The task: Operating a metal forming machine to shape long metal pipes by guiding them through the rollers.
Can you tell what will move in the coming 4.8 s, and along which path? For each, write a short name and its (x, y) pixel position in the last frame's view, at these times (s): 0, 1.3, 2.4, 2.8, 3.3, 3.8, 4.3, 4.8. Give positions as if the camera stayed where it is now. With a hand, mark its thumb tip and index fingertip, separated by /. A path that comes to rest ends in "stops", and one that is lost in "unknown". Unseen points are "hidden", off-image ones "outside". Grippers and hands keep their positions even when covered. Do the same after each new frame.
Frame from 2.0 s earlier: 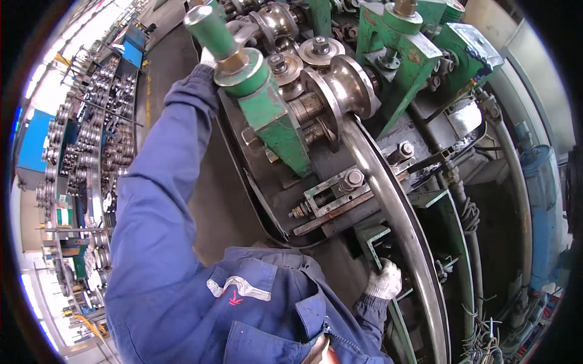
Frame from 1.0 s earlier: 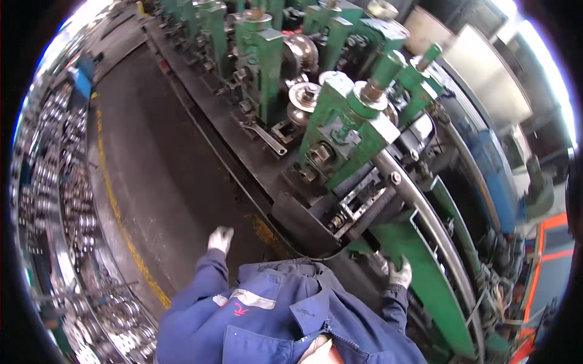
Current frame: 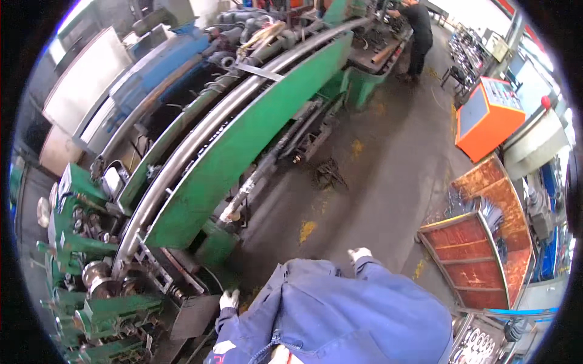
left hand: (237, 291)/(233, 293) (304, 169)/(298, 171) (369, 107)/(363, 109) (362, 117)/(354, 117) (375, 96)/(368, 97) (377, 92)/(369, 92) (393, 80)/(385, 81) (393, 82)/(390, 83)
right hand: (349, 251)/(352, 254) (394, 225)/(392, 228) (423, 161)/(422, 164) (429, 150)/(427, 156) (436, 124)/(434, 128) (435, 125)/(434, 127) (439, 103)/(438, 105) (441, 99)/(440, 103)

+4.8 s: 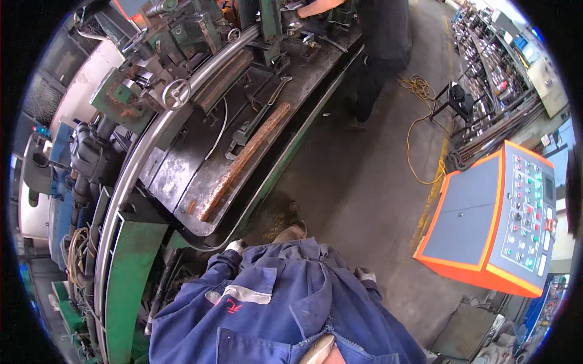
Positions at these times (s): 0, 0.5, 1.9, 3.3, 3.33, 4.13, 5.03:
rusty metal pipe: (242, 160) (242, 160) (242, 160) (251, 165) (250, 165) (259, 137) (266, 137)
left hand: (246, 248)/(244, 243) (260, 203)/(255, 199) (248, 188)/(242, 189) (241, 185)/(237, 185) (242, 186)/(238, 186) (257, 157)/(250, 153) (264, 153)/(256, 148)
right hand: (357, 267)/(355, 270) (367, 229)/(365, 232) (365, 160)/(366, 165) (376, 171)/(379, 175) (375, 170)/(378, 175) (369, 174)/(370, 177) (373, 172)/(375, 177)

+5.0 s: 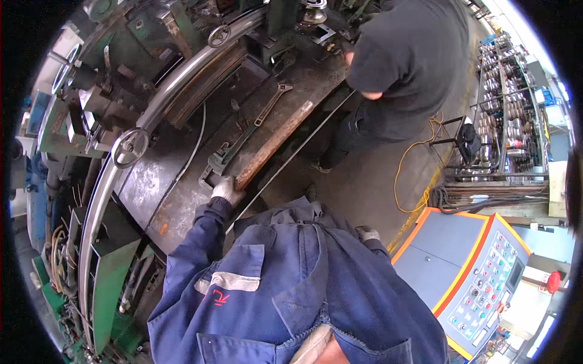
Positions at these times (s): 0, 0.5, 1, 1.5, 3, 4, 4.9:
rusty metal pipe: (246, 176) (223, 190) stops
left hand: (242, 192)/(234, 181) (218, 206)/(212, 201) (208, 209)/(207, 202) (212, 195)/(207, 194) (140, 126)/(130, 123) (140, 127)/(131, 126) (140, 125)/(130, 128)
right hand: (356, 227)/(356, 228) (360, 222)/(363, 223) (355, 229)/(358, 229) (343, 225)/(345, 224) (343, 229)/(343, 219) (345, 234)/(349, 233) (346, 235)/(350, 235)

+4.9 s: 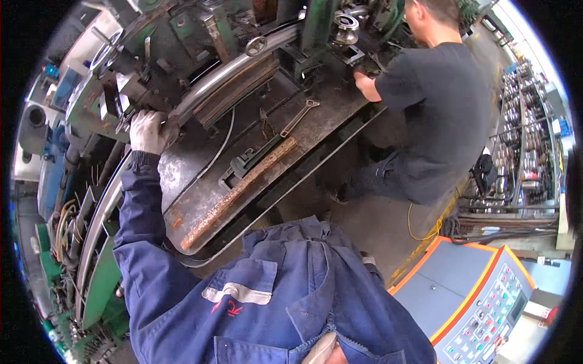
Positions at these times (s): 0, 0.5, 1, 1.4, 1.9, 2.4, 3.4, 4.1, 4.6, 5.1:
left hand: (174, 117)/(163, 118) (174, 120)/(165, 120) (177, 122)/(166, 119) (175, 125)/(166, 118) (176, 133)/(166, 121) (172, 130)/(166, 117) (159, 131)/(158, 115) (150, 155)/(125, 158) (187, 156)/(182, 146) (232, 73)/(231, 66)
right hand: (356, 255)/(359, 255) (356, 253)/(357, 252) (337, 255)/(341, 252) (333, 248)/(338, 248) (324, 230)/(328, 230) (320, 235)/(321, 238) (325, 262)/(325, 264) (345, 260)/(346, 264) (341, 260)/(341, 263) (350, 257)/(351, 260)

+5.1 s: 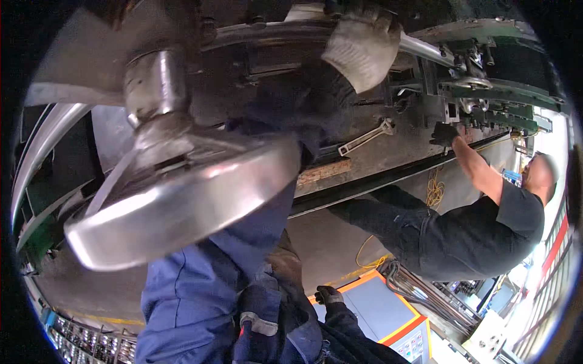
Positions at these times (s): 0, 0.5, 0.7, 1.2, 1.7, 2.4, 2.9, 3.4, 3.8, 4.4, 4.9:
left hand: (380, 42)/(380, 26) (388, 39)/(378, 25) (382, 35)/(372, 23) (358, 37)/(374, 8) (360, 97)/(348, 62) (351, 50)/(328, 17) (359, 52)/(341, 18) (332, 54)/(320, 23) (342, 50)/(330, 25) (351, 60)/(340, 28) (345, 53)/(331, 15)
right hand: (320, 287)/(318, 287) (325, 282)/(323, 282) (323, 280)/(321, 280) (321, 274)/(319, 275) (319, 269)/(317, 270) (319, 265)/(317, 266) (317, 261)/(315, 261) (318, 257)/(315, 258) (322, 255)/(320, 256) (323, 252)/(320, 255) (316, 254)/(314, 255)

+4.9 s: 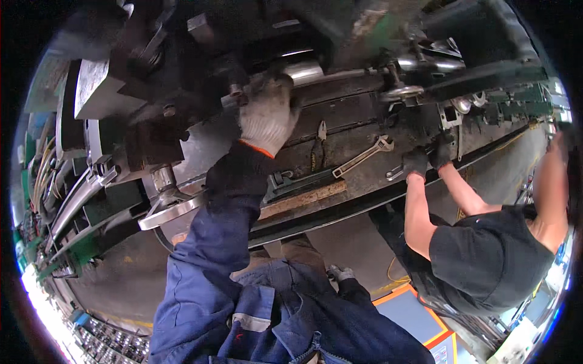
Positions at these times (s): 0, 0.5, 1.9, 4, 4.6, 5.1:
left hand: (300, 102)/(280, 76) (308, 213)/(318, 182) (200, 186)/(192, 173) (212, 190)/(193, 182) (199, 191)/(180, 184) (221, 185)/(200, 175)
right hand: (332, 267)/(331, 268) (325, 261)/(325, 262) (315, 277)/(316, 274) (329, 267)/(330, 264) (325, 261)/(326, 257) (333, 266)/(334, 263)

